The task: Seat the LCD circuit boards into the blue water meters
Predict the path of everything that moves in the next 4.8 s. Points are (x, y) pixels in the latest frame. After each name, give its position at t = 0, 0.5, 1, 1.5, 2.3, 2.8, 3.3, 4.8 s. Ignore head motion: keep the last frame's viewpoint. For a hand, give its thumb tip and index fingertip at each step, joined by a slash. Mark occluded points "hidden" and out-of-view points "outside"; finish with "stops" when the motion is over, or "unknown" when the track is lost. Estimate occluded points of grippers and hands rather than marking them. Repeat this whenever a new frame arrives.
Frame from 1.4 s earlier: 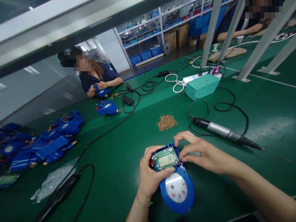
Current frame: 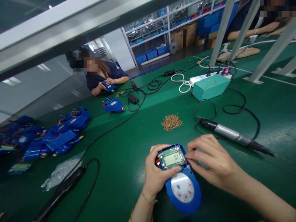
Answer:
blue water meter with LCD board: (179, 178) (179, 178) (178, 178) (180, 177) (185, 182) (186, 180) (186, 179) (181, 178)
left hand: (183, 168)/(170, 147) (182, 168)/(170, 148) (181, 168)/(168, 148) (184, 168)/(171, 148) (193, 171)/(179, 150) (191, 170)/(178, 150) (190, 172)/(177, 149) (180, 173)/(177, 147)
right hand: (191, 155)/(188, 159) (191, 156)/(191, 165) (190, 162)/(185, 163) (185, 161)/(184, 163) (193, 165)/(194, 161) (192, 168)/(193, 155) (185, 162)/(179, 143) unknown

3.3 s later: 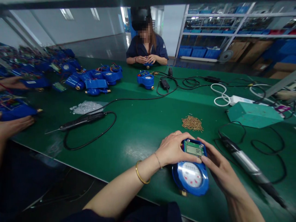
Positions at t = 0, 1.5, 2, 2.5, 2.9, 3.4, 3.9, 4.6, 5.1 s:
blue water meter with LCD board: (191, 166) (191, 162) (191, 162) (190, 162) (191, 162) (192, 165) (192, 167) (189, 153) (189, 156)
left hand: (201, 163)/(196, 142) (192, 159)/(199, 140) (192, 160)/(197, 140) (192, 159)/(196, 140) (186, 143)/(196, 134) (191, 159)/(192, 139) (191, 158)/(189, 144) (190, 158)/(191, 139) (191, 157)/(192, 140)

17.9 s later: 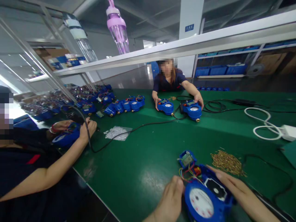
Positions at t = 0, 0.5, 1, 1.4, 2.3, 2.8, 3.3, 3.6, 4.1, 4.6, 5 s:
blue water meter with loose wired module: (207, 196) (206, 198) (204, 201) (203, 201) outside outside outside stops

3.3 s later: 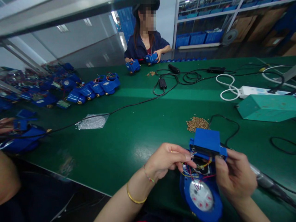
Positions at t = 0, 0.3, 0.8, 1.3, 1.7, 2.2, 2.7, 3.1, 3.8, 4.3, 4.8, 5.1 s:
left hand: (193, 158)/(191, 159) (194, 156)/(191, 157) (202, 162)/(194, 160) (201, 154)/(194, 158) (198, 152)/(194, 159) (198, 161)/(195, 162) (205, 159)/(195, 160) (205, 158)/(196, 161) (204, 159)/(199, 165) (201, 156)/(197, 165) (203, 159)/(199, 166) (202, 159)/(198, 166)
right hand: (216, 157)/(217, 150) (215, 157)/(217, 151) (217, 158)/(220, 153) (217, 160)/(218, 153) (216, 158)/(217, 151) (220, 158)/(221, 150) (219, 160)/(220, 154) (216, 161)/(218, 163) (221, 158)/(221, 153) stops

